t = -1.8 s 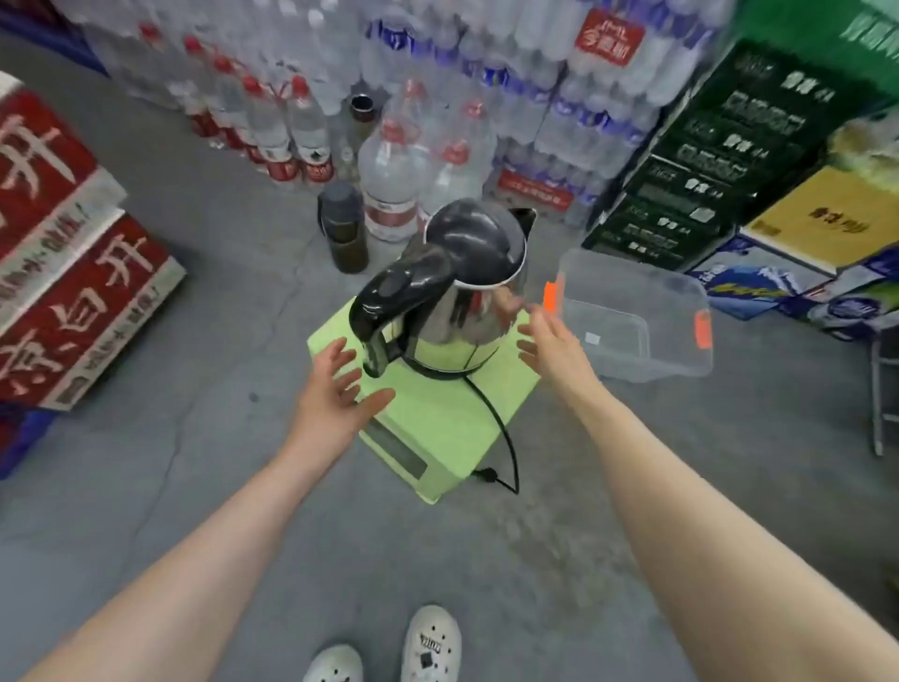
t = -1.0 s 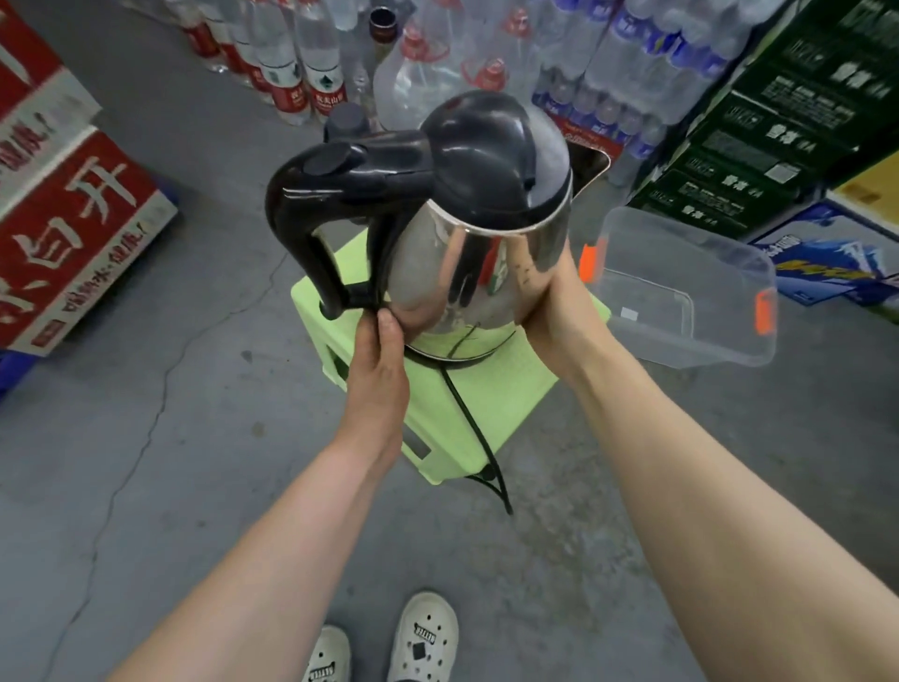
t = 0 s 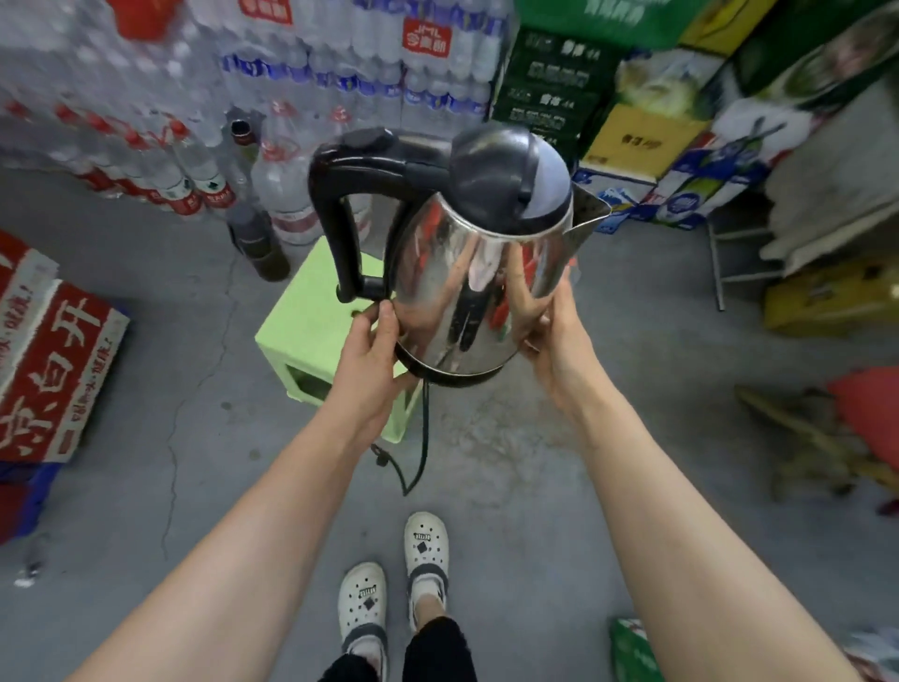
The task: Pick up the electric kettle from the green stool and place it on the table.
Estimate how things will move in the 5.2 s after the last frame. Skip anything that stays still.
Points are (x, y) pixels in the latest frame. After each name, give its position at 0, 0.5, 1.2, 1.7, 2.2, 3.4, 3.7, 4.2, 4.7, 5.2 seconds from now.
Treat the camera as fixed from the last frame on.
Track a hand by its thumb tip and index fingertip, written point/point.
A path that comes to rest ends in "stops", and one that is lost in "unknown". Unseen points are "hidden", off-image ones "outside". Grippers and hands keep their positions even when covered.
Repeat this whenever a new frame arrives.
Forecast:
stainless steel electric kettle: (471, 260) (875, 243) outside outside outside outside outside outside outside outside
black round kettle base with cord: (449, 377) (756, 441) outside outside outside outside outside outside outside outside
left hand: (388, 305)/(401, 309) (735, 258)/(732, 303) outside outside outside outside outside outside outside outside
right hand: (558, 265)/(510, 271) outside/(886, 321) outside outside outside outside outside outside outside outside

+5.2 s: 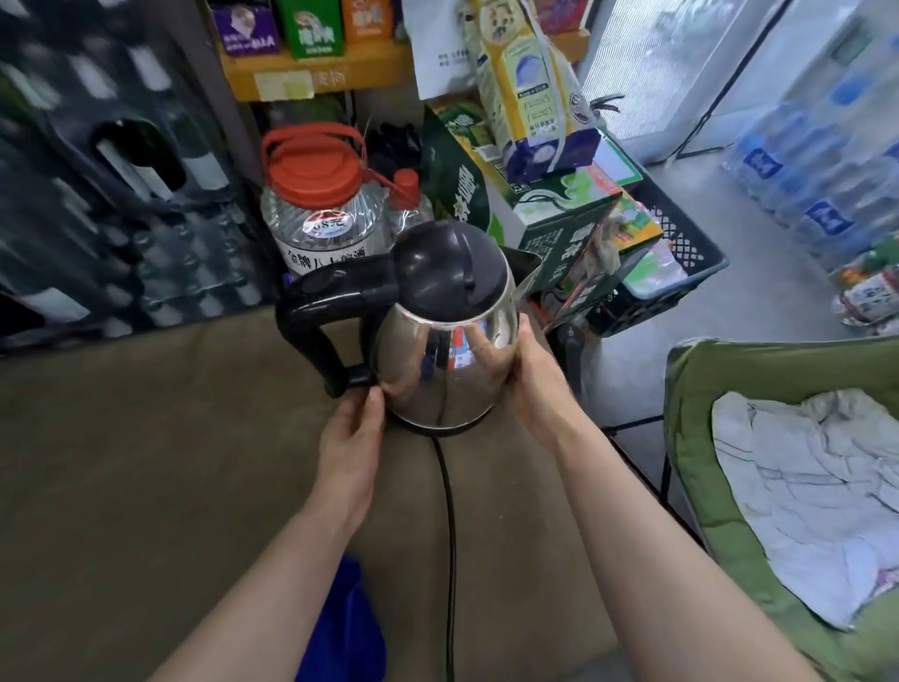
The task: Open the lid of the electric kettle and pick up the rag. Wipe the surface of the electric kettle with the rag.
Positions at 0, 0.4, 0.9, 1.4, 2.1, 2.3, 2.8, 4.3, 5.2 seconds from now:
stainless steel electric kettle: (440, 326) (431, 322) (399, 338) (412, 331) outside outside outside outside outside
black round kettle base with cord: (438, 426) (423, 416) stops
blue rag: (346, 626) (346, 626) (346, 626) (346, 626) (346, 626) (346, 626) (346, 626) outside outside
left hand: (383, 385)/(384, 382) (321, 340)/(287, 278) (292, 334)/(288, 275) (317, 322)/(305, 281) outside outside outside outside outside
right hand: (510, 318)/(482, 317) (519, 299)/(501, 277) (504, 306)/(485, 303) (516, 298)/(487, 275) (224, 470)/(261, 403) (183, 550)/(211, 476) (161, 603)/(189, 514) outside outside

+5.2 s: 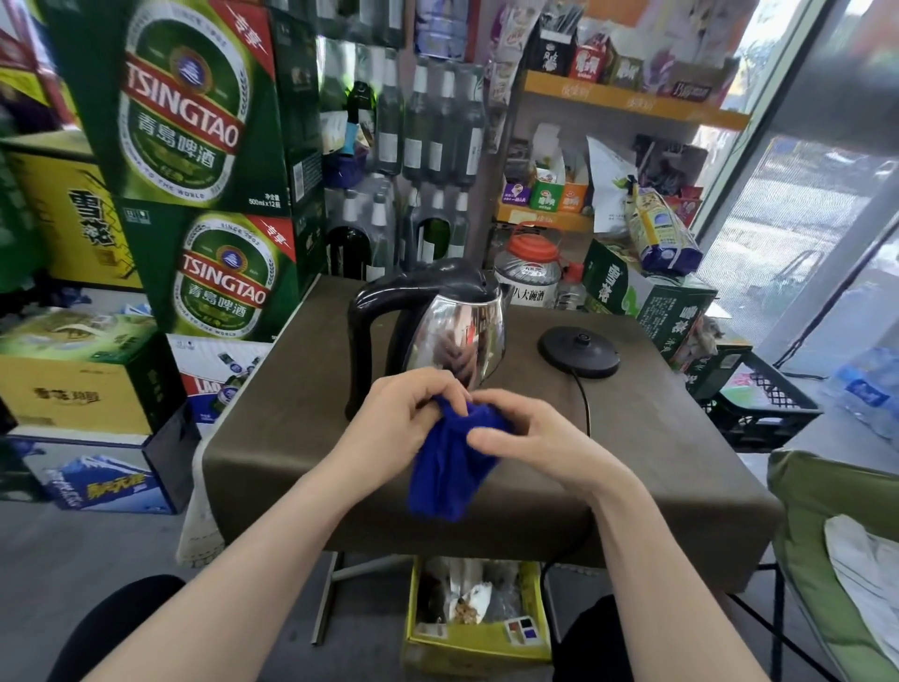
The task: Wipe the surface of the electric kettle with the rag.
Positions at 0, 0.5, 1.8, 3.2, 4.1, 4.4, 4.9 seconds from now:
stainless steel electric kettle: (449, 326) (440, 349) (439, 343) (436, 345) (443, 345) (434, 349) (448, 343)
blue rag: (455, 456) (502, 340) (473, 383) (452, 324) (487, 405) (477, 312) (481, 367)
left hand: (432, 410)/(460, 416) (394, 301)/(385, 264) (423, 321)/(407, 290) (418, 327)/(404, 294) (420, 322)/(404, 291) (421, 316)/(425, 271) (425, 314)/(430, 277)
right hand: (466, 437)/(457, 406) (491, 339)/(518, 313) (459, 402)/(468, 348) (433, 277)/(430, 265) (491, 371)/(474, 332) (439, 325)/(449, 283) (510, 310)/(512, 291)

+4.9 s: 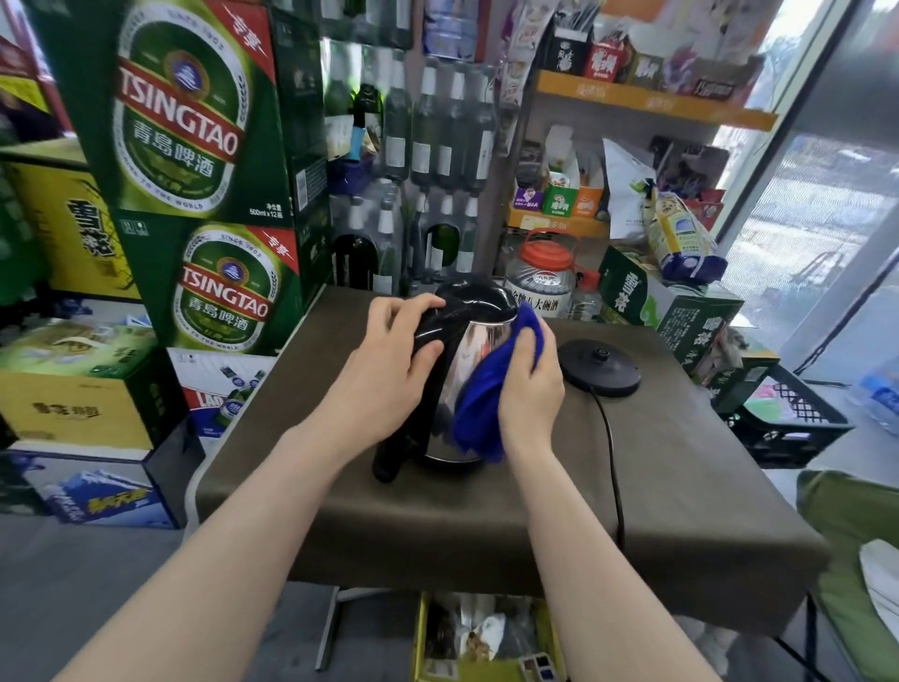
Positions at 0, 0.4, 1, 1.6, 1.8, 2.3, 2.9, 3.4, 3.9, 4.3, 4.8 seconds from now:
stainless steel electric kettle: (461, 373) (447, 375) (417, 384) (422, 393) (421, 395) (422, 393) (409, 377) (424, 370) (439, 365) (417, 380) (418, 380)
blue rag: (494, 387) (474, 373) (471, 390) (463, 462) (503, 363) (492, 419) (448, 437) (474, 387) (474, 398) (471, 367) (475, 402)
left hand: (436, 340)/(441, 299) (430, 345)/(435, 300) (432, 327)/(448, 274) (434, 339)/(442, 283) (437, 339)/(442, 280) (450, 359)/(442, 282) (396, 307)/(424, 257) (470, 337)/(427, 263) (491, 340)/(420, 267) (426, 352)/(430, 273) (424, 356)/(429, 276)
right hand: (528, 332)/(529, 311) (493, 335)/(498, 299) (453, 399)/(477, 365) (493, 425)/(491, 406) (529, 315)/(517, 304) (510, 363)/(494, 347) (457, 396)/(440, 373) (490, 343)/(488, 314) (489, 358)/(494, 321) (470, 365)/(467, 325) (498, 341)/(490, 315)

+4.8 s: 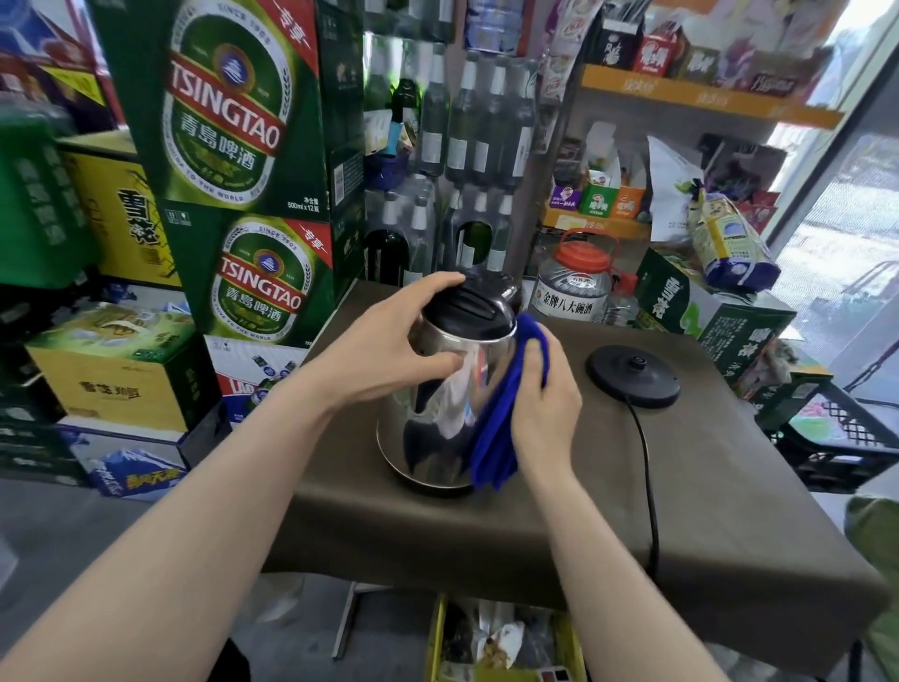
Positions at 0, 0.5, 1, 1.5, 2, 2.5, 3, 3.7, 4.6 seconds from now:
blue rag: (507, 408) (476, 373) (485, 387) (520, 370) (502, 446) (475, 467) (489, 490) (490, 452) (538, 431)
left hand: (459, 359)/(467, 276) (455, 365)/(438, 285) (456, 367)/(438, 285) (474, 366)/(462, 272) (472, 367)/(457, 277) (472, 365)/(456, 277) (439, 359)/(459, 279) (479, 338)/(453, 263) (456, 330)/(478, 268)
right hand: (535, 345)/(527, 318) (458, 329)/(448, 312) (494, 339)/(480, 318) (529, 304)/(529, 281) (535, 381)/(525, 367) (496, 442)/(523, 405) (513, 430)/(498, 442) (516, 423)/(516, 393) (569, 365)/(547, 372)

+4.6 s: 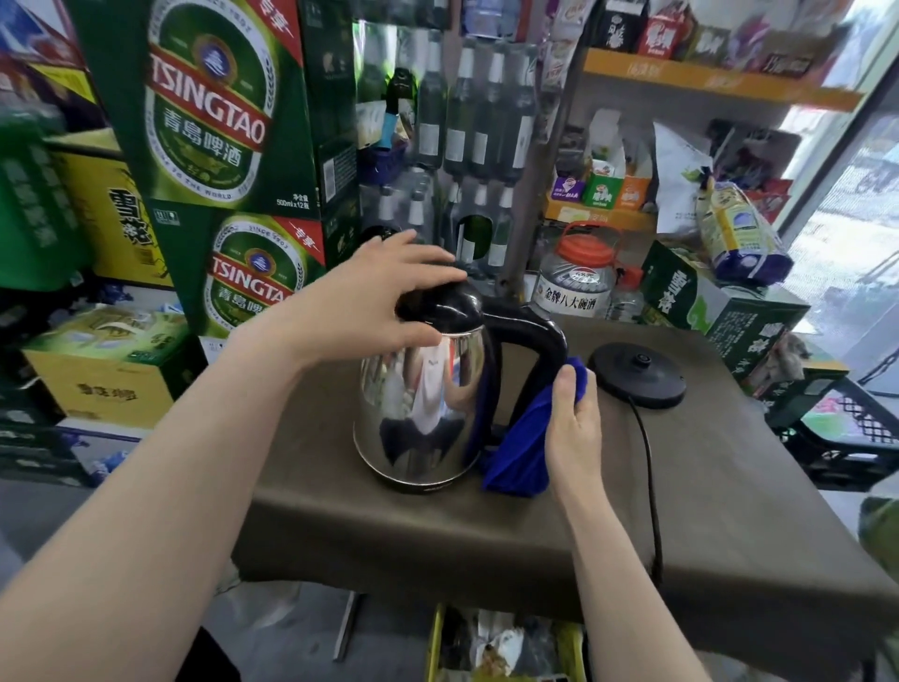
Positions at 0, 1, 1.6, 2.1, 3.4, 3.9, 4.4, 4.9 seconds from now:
stainless steel electric kettle: (427, 382) (413, 393) (411, 392) (420, 390) (480, 373) (472, 378) (469, 360) (473, 320)
blue rag: (534, 439) (464, 440) (464, 424) (562, 306) (487, 464) (492, 465) (466, 484) (469, 424)
left hand: (443, 334)/(467, 268) (437, 371)/(449, 273) (439, 369)/(450, 272) (440, 366)/(448, 270) (486, 359)/(472, 303) (456, 358)/(457, 307) (468, 335)/(452, 336) (444, 251)/(462, 275)
right hand: (566, 369)/(543, 376) (468, 441)/(492, 388) (472, 409)/(503, 348) (552, 335)/(570, 269) (496, 464)/(485, 422) (480, 495)/(466, 456) (484, 477)/(470, 446) (472, 454)/(458, 422)

